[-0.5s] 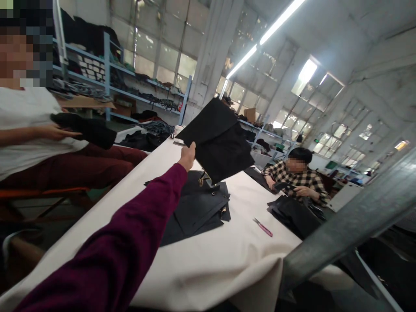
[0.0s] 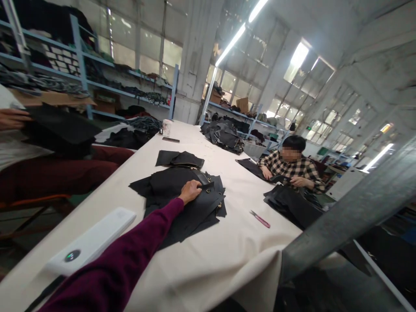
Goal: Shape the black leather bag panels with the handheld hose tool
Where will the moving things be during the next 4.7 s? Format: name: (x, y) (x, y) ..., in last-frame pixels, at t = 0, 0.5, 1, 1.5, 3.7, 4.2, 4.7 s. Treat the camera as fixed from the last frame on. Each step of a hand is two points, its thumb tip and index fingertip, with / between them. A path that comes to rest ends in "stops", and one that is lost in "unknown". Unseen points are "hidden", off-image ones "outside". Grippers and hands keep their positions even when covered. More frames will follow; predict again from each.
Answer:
black handheld hose tool: hidden (250, 277) (221, 236) (251, 255) outside outside (243, 311)
black leather bag panel: (192, 208) (182, 249) (179, 253) (186, 254) hidden (184, 252) (180, 255)
left hand: (201, 190)/(203, 188) (201, 215)/(203, 215) (201, 218)/(204, 219) (203, 221)/(205, 221) unknown

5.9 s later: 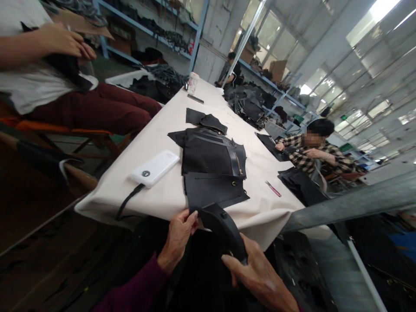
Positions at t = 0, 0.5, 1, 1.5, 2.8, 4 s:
black handheld hose tool: (225, 230) (228, 214) (232, 241) (231, 221) hidden (275, 233)
black leather bag panel: (213, 192) (216, 192) (215, 192) (217, 197) (210, 201) (219, 207)
left hand: (200, 210)/(198, 221) (204, 211)/(200, 219) (200, 211)/(195, 218) (201, 220)/(197, 232) (201, 195)/(204, 188) (223, 187)/(225, 184)
right hand: (225, 255)/(228, 254) (228, 235)/(231, 239) (234, 268)/(235, 266) (231, 244)/(234, 249) unknown

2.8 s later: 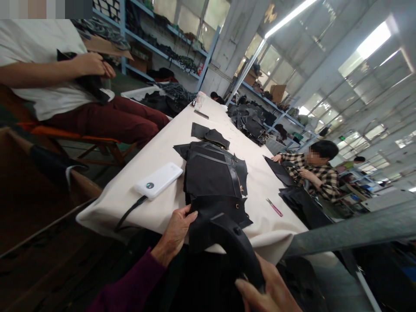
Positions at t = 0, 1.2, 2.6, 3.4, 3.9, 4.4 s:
black handheld hose tool: hidden (277, 259) (251, 214) (298, 250) (287, 264) (269, 234)
black leather bag panel: (211, 218) (219, 225) (215, 222) (236, 184) (218, 198) (217, 196)
left hand: (203, 212)/(205, 204) (224, 204)/(226, 200) (225, 199)/(225, 204) (250, 194)/(254, 192) (233, 226)/(240, 224) (232, 225)/(238, 224)

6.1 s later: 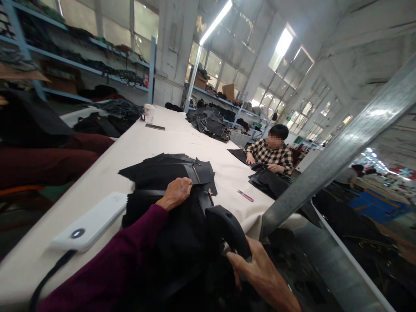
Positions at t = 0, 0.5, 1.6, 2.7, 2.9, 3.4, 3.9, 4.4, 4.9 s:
black handheld hose tool: (229, 230) (225, 241) (223, 228) (264, 263) (256, 255) (222, 227) (235, 217) (215, 225) (221, 210)
black leather bag panel: (182, 224) (178, 254) (183, 285) (175, 232) (177, 230) (173, 229) (171, 230) stops
left hand: (190, 185)/(190, 191) (196, 209)/(199, 212) (185, 237)/(191, 229) (202, 244)/(206, 242) (197, 218)/(199, 216) (189, 210)/(192, 208) (194, 224)/(196, 226) (192, 229)/(195, 233) (192, 230)/(195, 232)
right hand: (229, 252)/(232, 259) (226, 268)/(229, 274) (221, 254)/(226, 262) (266, 289)/(270, 302) (256, 277)/(261, 290) (222, 243)/(225, 248) (235, 230)/(241, 241) (218, 239)/(225, 242) (217, 223)/(224, 231)

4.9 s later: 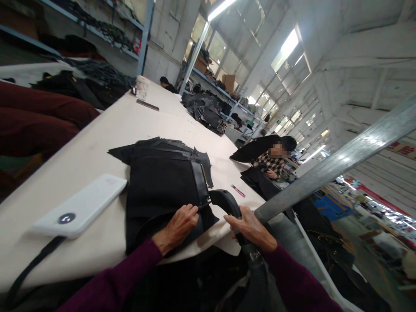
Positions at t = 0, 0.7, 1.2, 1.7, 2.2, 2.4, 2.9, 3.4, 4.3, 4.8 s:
black handheld hose tool: (227, 204) (231, 205) (235, 217) (240, 231) outside outside outside (213, 283) hidden hidden
black leather bag panel: (168, 217) (170, 209) (182, 189) (182, 234) outside outside outside outside (179, 160) (185, 122)
left hand: (192, 219)/(195, 222) (191, 218)/(195, 221) (190, 161)/(190, 158) (187, 189)/(186, 188) outside/(153, 303) outside outside/(159, 302) outside/(140, 282) unknown

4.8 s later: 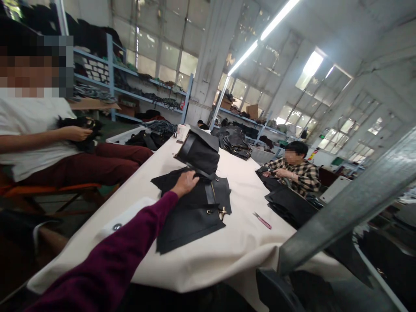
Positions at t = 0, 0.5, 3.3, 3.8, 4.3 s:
black handheld hose tool: hidden (244, 263) hidden hidden (251, 275)
black leather bag panel: (198, 153) (193, 161) (192, 157) (199, 154) (198, 203)
black leather bag panel: (192, 224) (192, 249) (195, 202) stops
left hand: (200, 177)/(197, 182) (202, 218)/(204, 223) (197, 160)/(198, 161) (200, 152)/(199, 152) (185, 199)/(186, 201)

